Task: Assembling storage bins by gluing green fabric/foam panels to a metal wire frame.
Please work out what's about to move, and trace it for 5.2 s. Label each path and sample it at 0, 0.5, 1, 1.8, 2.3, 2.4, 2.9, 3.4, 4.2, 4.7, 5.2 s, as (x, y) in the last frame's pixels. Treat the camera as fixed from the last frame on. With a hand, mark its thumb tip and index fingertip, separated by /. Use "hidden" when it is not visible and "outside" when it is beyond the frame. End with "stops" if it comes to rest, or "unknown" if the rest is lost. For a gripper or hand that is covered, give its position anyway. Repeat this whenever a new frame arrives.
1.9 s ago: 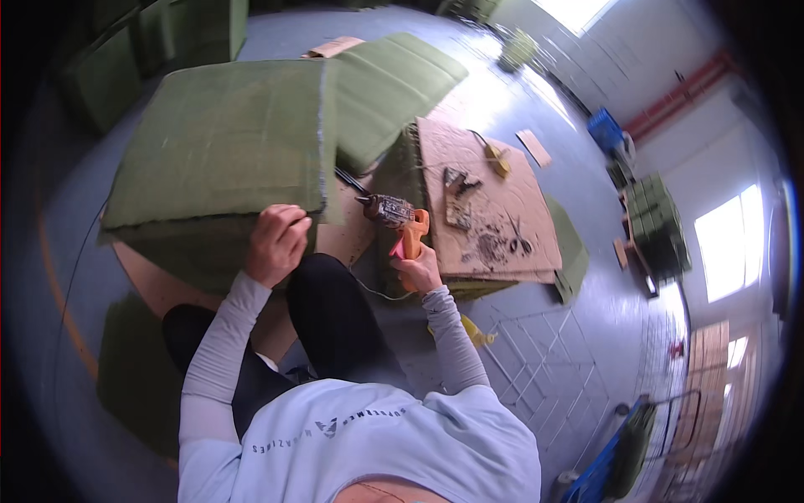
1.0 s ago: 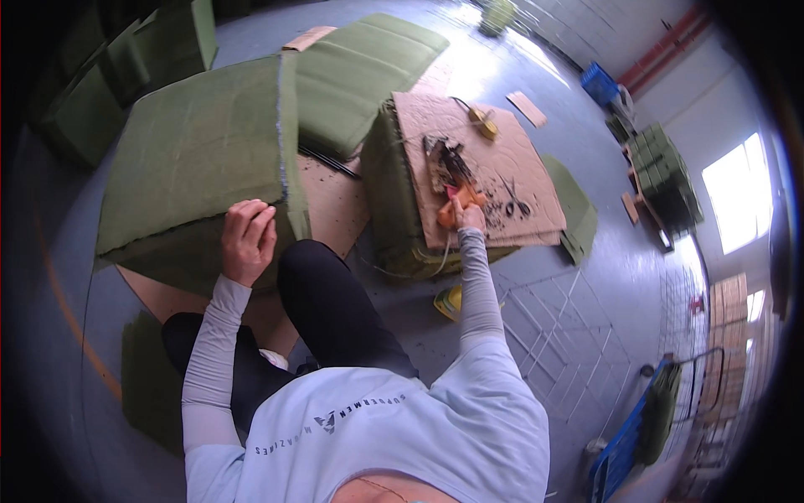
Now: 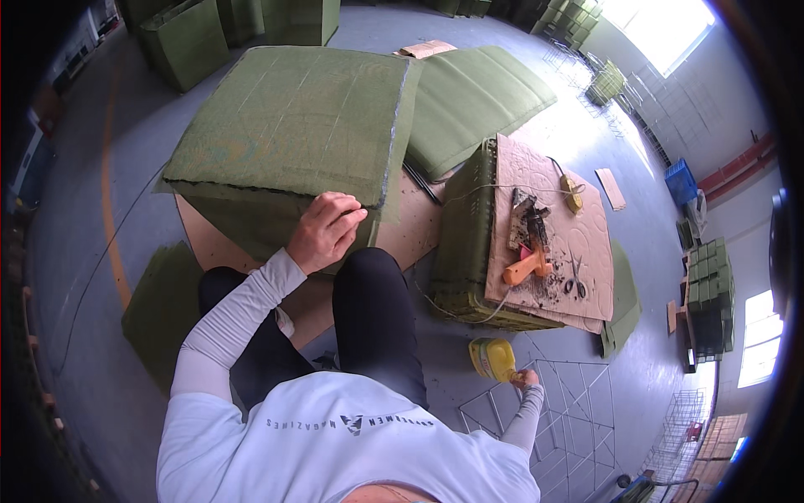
green fabric-covered wire bin: (291, 145) (291, 145) (291, 145) (291, 145) (291, 145) (291, 145) (310, 145) (303, 146) (309, 160) (315, 163) (325, 165)
left hand: (352, 224)/(362, 212) (354, 225)/(364, 214) (356, 222)/(366, 211) (358, 230)/(363, 220) (340, 208)/(344, 187) (298, 165)/(295, 135) (217, 127)/(198, 118) (210, 128)/(195, 121) (243, 55)/(243, 65) unknown
right hand: (504, 377)/(513, 369) (505, 367)/(509, 377) (519, 358)/(515, 375) (359, 168)/(384, 136) (418, 115)/(418, 122) (400, 107)/(427, 98) (414, 92)/(437, 90) (410, 77)/(434, 86) (418, 81)/(430, 74) (424, 68)/(433, 64) (391, 67)/(413, 67)

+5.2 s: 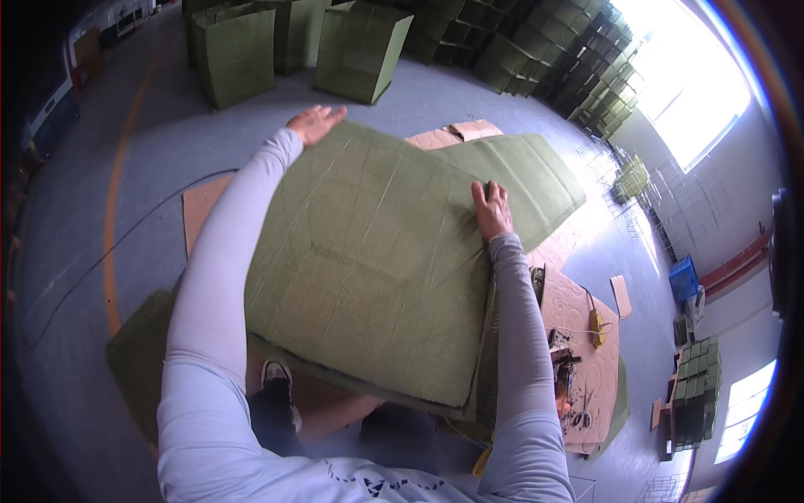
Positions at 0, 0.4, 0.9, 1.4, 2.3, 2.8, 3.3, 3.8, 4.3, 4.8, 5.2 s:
green fabric-covered wire bin: (371, 267) (354, 271) (371, 297) (416, 303) (439, 284) (431, 279) (380, 244) (365, 275) (322, 283) (319, 289) (314, 281)
left hand: (347, 106)/(329, 102) (259, 145)/(276, 163) (256, 236)/(300, 227) (374, 339)/(367, 258) (315, 233)/(297, 237) (280, 272)/(293, 282) (145, 80)/(154, 95) (172, 94)/(184, 108) (126, 197)/(134, 203) (110, 213)/(117, 215) (106, 214)/(110, 216)
right hand: (475, 180)/(493, 180) (511, 212)/(521, 211) (517, 278)/(518, 266) (551, 329)/(542, 324) (577, 348)/(560, 350) (573, 343)/(562, 349) (466, 344)/(447, 343) (436, 351)/(413, 350) (436, 335)/(410, 335) (440, 324)/(434, 321) (430, 325)/(427, 325)

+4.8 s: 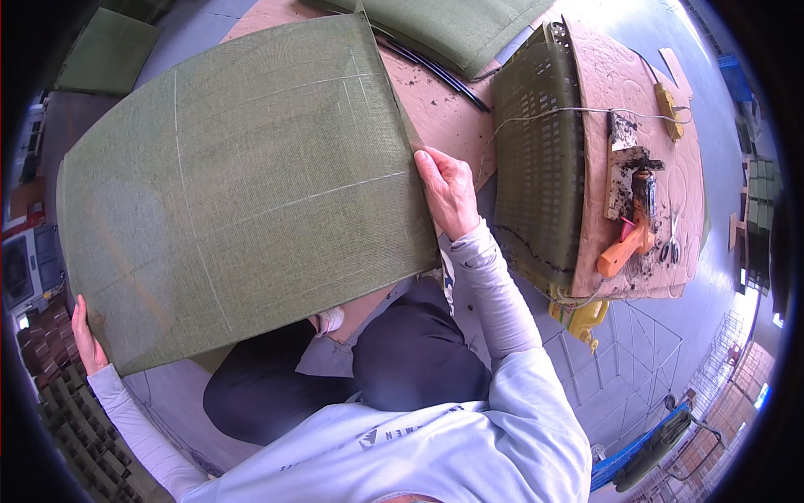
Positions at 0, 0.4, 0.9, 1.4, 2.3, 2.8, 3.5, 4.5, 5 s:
green fabric-covered wire bin: (245, 195) (246, 184) (244, 184) (242, 184) (238, 185) (212, 182) (176, 254) (236, 333) (221, 339)
left hand: (79, 300)/(84, 292) (78, 303)/(84, 296) (79, 301)/(87, 293) (79, 301)/(86, 295) (79, 300)/(87, 292) (26, 262)/(36, 248) (128, 268)/(127, 289) (212, 366)/(205, 356) (234, 379)/(228, 361)
right hand: (417, 155)/(411, 151) (400, 164)/(401, 162) (394, 161)/(400, 161) (397, 154)/(400, 165) (385, 148)/(374, 154) (412, 174)/(429, 156) (440, 67)/(455, 22) (357, 248)/(341, 217) (395, 311)/(395, 285)

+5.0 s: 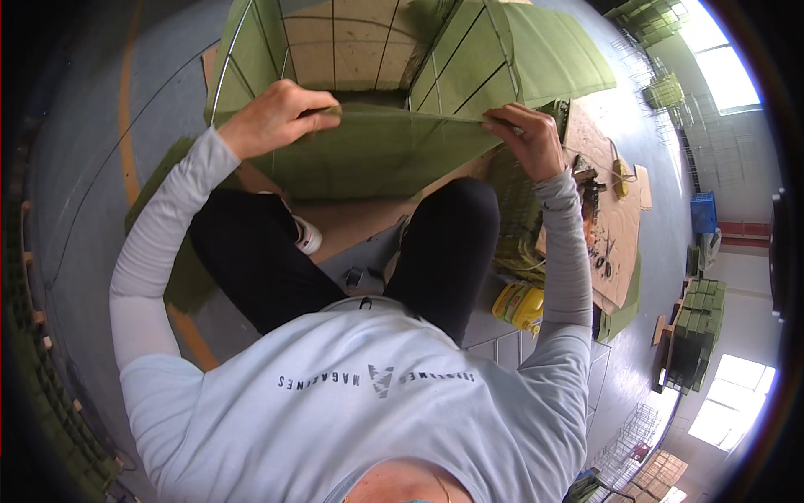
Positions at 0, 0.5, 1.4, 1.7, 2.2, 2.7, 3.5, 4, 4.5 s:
green fabric-covered wire bin: (364, 88) (374, 63) (379, 51) (396, 46) (424, 78) (416, 80) (378, 51) (361, 58) (348, 46)
orange hot glue gun: (588, 207) (588, 207) (588, 207) (588, 207) (588, 207) (588, 207) (590, 225) (642, 160) outside
left hand: (337, 121)/(332, 116) (337, 124)/(332, 111) (385, 125)/(383, 116) (391, 129)/(394, 118) (380, 106)/(387, 98) (366, 104)/(374, 94) (385, 134)/(386, 116) (250, 35)/(234, 39) (229, 52)/(219, 58)
right hand: (489, 123)/(491, 115) (508, 136)/(509, 124) (525, 134)/(529, 123) (589, 172)/(595, 165) (526, 321)/(526, 322) (555, 312)/(552, 314) (584, 224)/(581, 222) (633, 186)/(631, 155) (381, 61)/(363, 56)

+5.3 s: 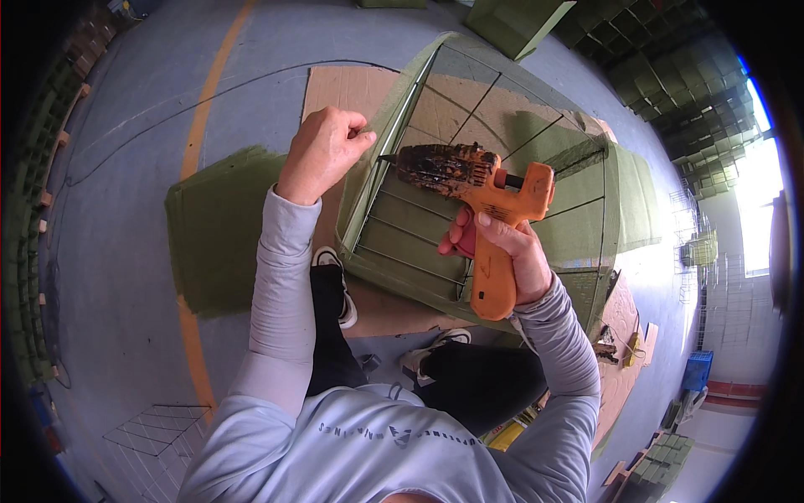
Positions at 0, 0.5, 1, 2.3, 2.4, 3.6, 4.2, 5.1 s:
orange hot glue gun: (487, 199) (488, 193) (490, 182) (488, 189) (487, 188) (482, 212) (484, 211) (476, 236)
left hand: (370, 134)/(349, 140) (372, 134)/(359, 139) (375, 133)/(360, 139) (373, 135)/(363, 138) (372, 135)/(362, 137) (373, 131)/(364, 132) stops
right hand: (480, 217)/(464, 219) (484, 215)/(468, 216) (486, 199)/(470, 202) (487, 205)/(472, 209) (485, 207)/(471, 210) (477, 240)/(464, 240) (477, 238)/(463, 239) (468, 266)/(459, 264)

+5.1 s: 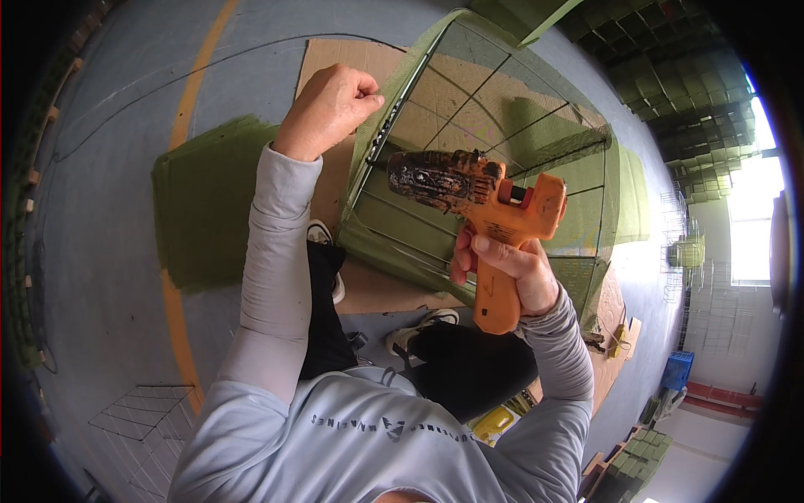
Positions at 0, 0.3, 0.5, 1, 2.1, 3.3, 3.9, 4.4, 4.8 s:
green fabric-covered wire bin: (480, 163) (477, 161) (481, 162) (481, 163) (468, 176) stops
orange hot glue gun: (490, 207) (483, 221) (481, 232) (481, 227) (472, 251) (476, 231) (476, 249) (479, 257) (488, 267)
left hand: (380, 100)/(371, 99) (379, 98)/(368, 99) (380, 102)/(370, 103) (372, 111)/(365, 104) (335, 173)/(361, 107) (336, 170)/(362, 110) (338, 174)/(366, 122) (335, 194)/(358, 170) (330, 218)/(341, 209)
right hand: (476, 240)/(465, 238) (471, 258)/(462, 255) (469, 275)/(459, 264) (469, 262)/(462, 262) (465, 309)/(446, 268) (469, 281)/(459, 259) (474, 299)/(458, 273) (476, 307)/(463, 287) (484, 318)/(471, 299)

